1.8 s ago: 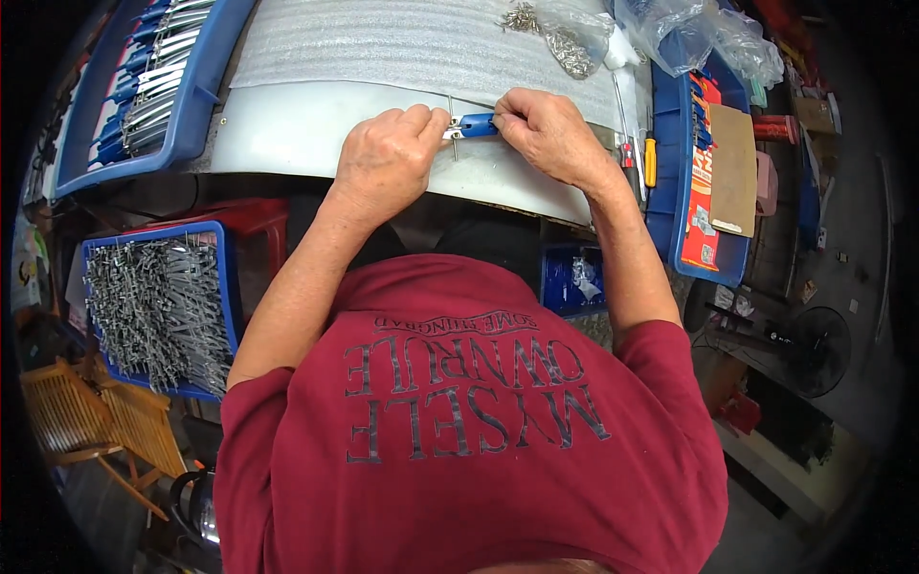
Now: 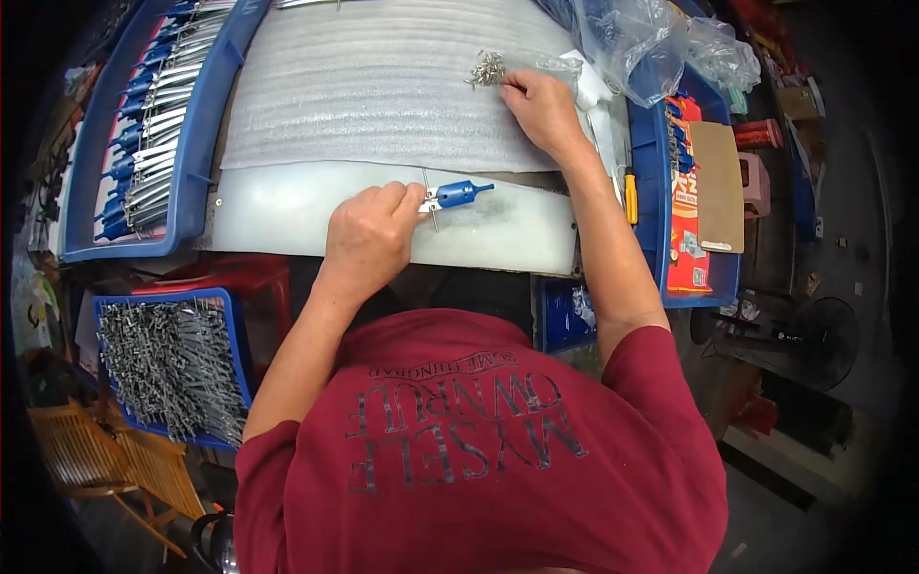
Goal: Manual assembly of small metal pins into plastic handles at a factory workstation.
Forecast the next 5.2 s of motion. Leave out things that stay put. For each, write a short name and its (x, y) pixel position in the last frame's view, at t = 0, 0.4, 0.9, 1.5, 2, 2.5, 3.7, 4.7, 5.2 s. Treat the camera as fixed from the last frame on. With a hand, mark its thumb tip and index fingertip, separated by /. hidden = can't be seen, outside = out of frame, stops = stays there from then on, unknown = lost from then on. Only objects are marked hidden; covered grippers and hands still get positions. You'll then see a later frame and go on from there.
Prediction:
metal tool assembly with blue plastic handle and cross pin: (439, 198) (438, 198) (438, 198) (438, 197) (441, 196) (441, 193) (444, 213) (457, 228) (460, 228)
right hand: (501, 88)/(503, 82) (499, 82)/(504, 82) (509, 88)/(510, 88) (488, 186)/(496, 190) (478, 191)/(483, 190) (474, 190)/(486, 187) (474, 197)/(460, 196) (487, 211)/(471, 207) (492, 210)/(475, 210)

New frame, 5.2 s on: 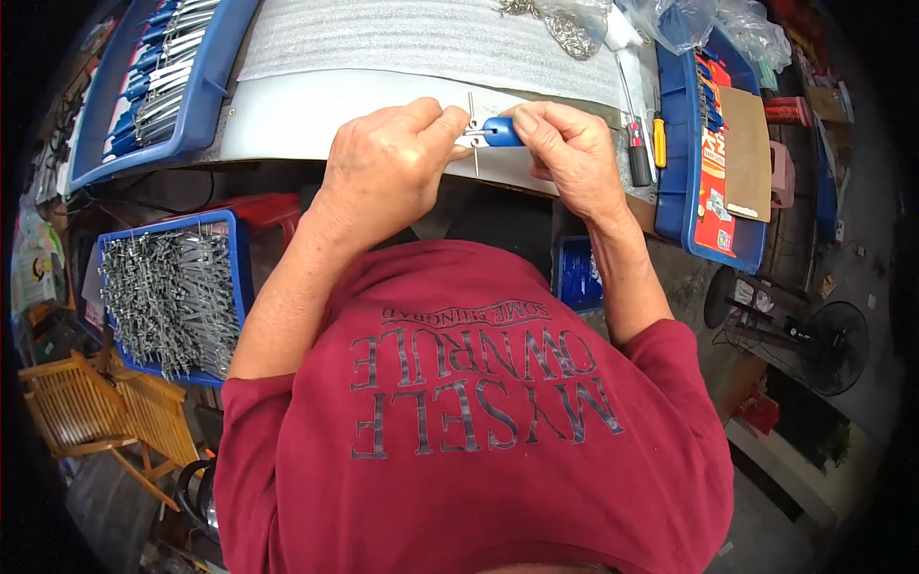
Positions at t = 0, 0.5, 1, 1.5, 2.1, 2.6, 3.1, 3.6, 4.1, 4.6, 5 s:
right hand: (517, 118)/(500, 121) (511, 119)/(496, 120) (507, 125)/(492, 123) (506, 134)/(490, 132) (539, 111)/(540, 111) (498, 123)/(518, 130) (504, 121)/(522, 129) (508, 125)/(524, 134) (517, 105)/(531, 114) (505, 117)/(520, 121) (514, 124)/(525, 125)

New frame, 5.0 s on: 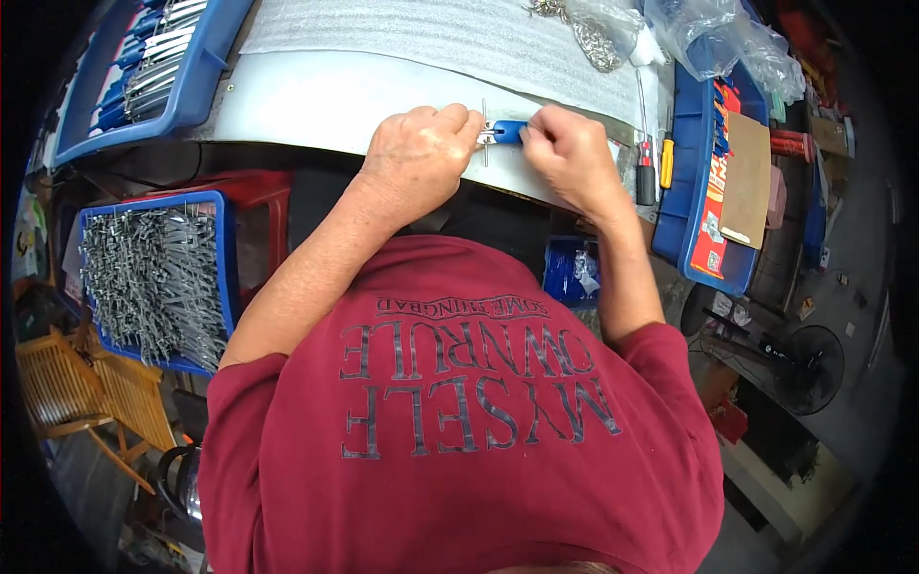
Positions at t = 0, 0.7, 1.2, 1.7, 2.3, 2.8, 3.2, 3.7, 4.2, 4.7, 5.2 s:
right hand: (531, 130)/(542, 131) (554, 71)/(565, 70) (539, 135)/(542, 126) (530, 136)/(532, 130) (533, 136)/(534, 133) (536, 138)/(537, 135) (535, 137)/(539, 135) (547, 136)/(549, 133) (535, 136)/(534, 127) stops

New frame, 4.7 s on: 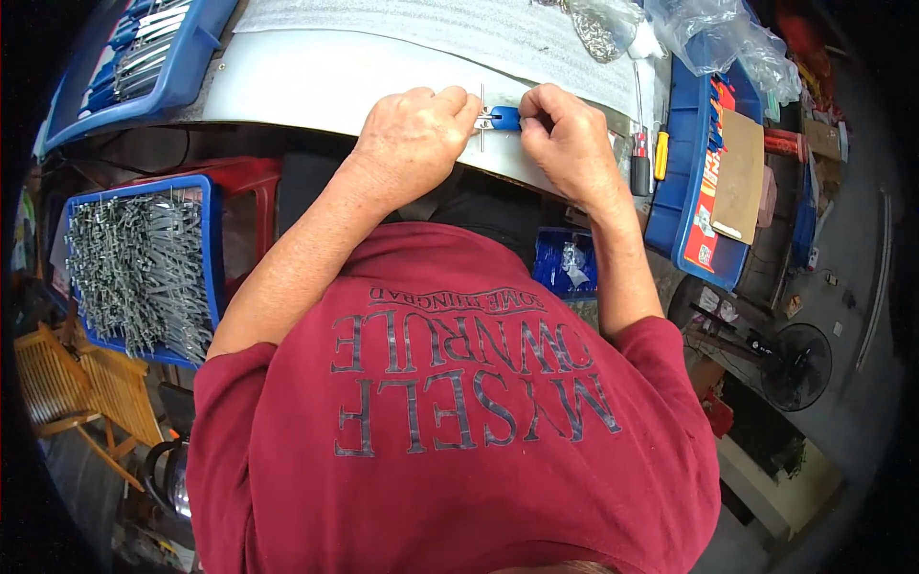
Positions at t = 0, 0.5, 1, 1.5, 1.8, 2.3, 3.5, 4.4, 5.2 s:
metal tool assembly with blue plastic handle and cross pin: (490, 119) (489, 120) (492, 116) (490, 119) (491, 117) (488, 118) (495, 143) stops
left hand: (458, 125)/(462, 115) (458, 127)/(462, 115) (455, 127)/(461, 114) (457, 128)/(464, 113) (458, 126)/(462, 113) (465, 126)/(462, 116) (464, 156)/(481, 127) (465, 156)/(477, 127) (456, 159)/(472, 132)
right hand: (531, 123)/(528, 111) (532, 118)/(530, 109) (533, 117)/(530, 108) (531, 119)/(527, 110) (530, 117)/(525, 109) (530, 118)/(529, 112) (526, 166)/(528, 129) (523, 165)/(526, 130) (516, 147)/(503, 135)

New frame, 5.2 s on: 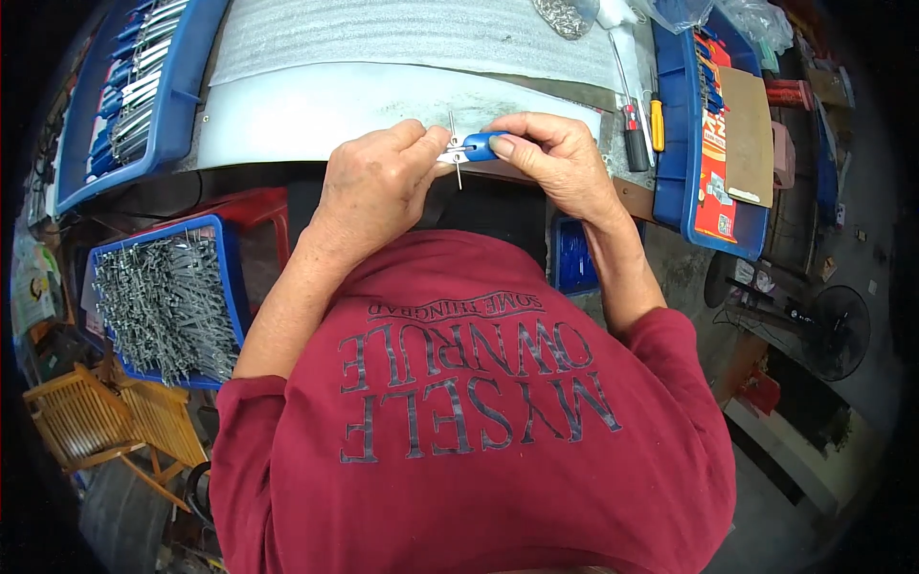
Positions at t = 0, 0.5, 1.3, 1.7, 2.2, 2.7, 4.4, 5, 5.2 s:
metal tool assembly with blue plastic handle and cross pin: (465, 148) (462, 147) (467, 143) (465, 143) (466, 149) (464, 150) (464, 139) (458, 130) (443, 117)
left hand: (435, 167)/(444, 138) (438, 165)/(442, 138) (439, 159)/(445, 135) (435, 161)/(445, 137) (436, 161)/(443, 139) (433, 164)/(442, 138) (438, 159)/(445, 132) (430, 148)/(435, 119) (422, 134)/(422, 110)
right hand: (493, 144)/(481, 134) (493, 140)/(480, 133) (494, 131)/(488, 136) (489, 140)/(487, 140) (496, 137)/(491, 141) (491, 141)/(490, 148) (494, 127)/(487, 138) (535, 82)/(504, 106) (538, 65)/(531, 66)

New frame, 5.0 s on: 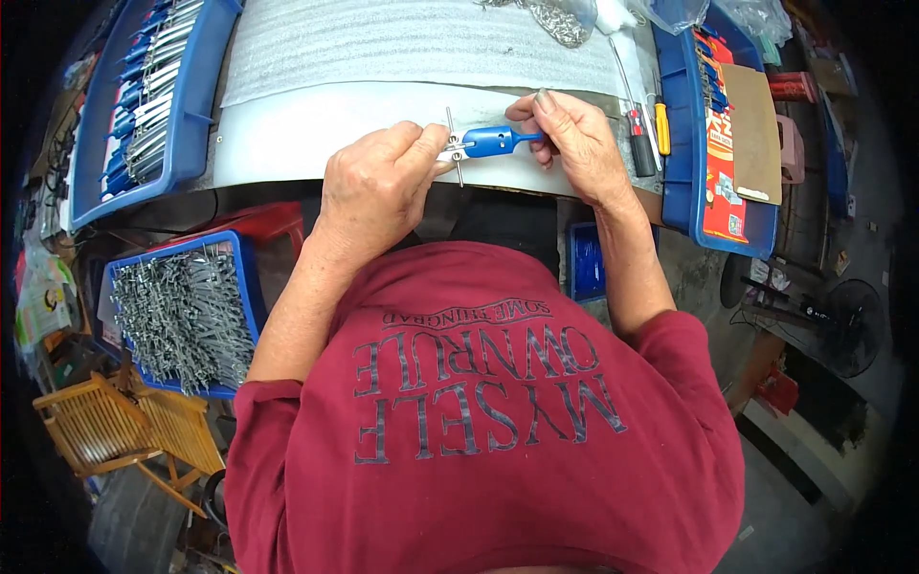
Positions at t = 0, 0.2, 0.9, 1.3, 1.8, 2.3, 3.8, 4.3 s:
metal tool assembly with blue plastic handle and cross pin: (464, 145) (449, 132) (443, 121) stops
left hand: (438, 163)/(441, 136) (430, 150)/(428, 127) (424, 140)/(419, 118) (425, 139)/(420, 117) (424, 138)/(419, 117) (426, 139)/(422, 116) (425, 139)/(418, 128) (426, 137)/(419, 123)
right hand: (537, 94)/(509, 118) (540, 76)/(533, 77) (515, 54)/(519, 49) (516, 52)/(518, 47) (498, 80)/(507, 84) (487, 104)/(492, 107) (468, 104)/(493, 117) (469, 104)/(492, 115)

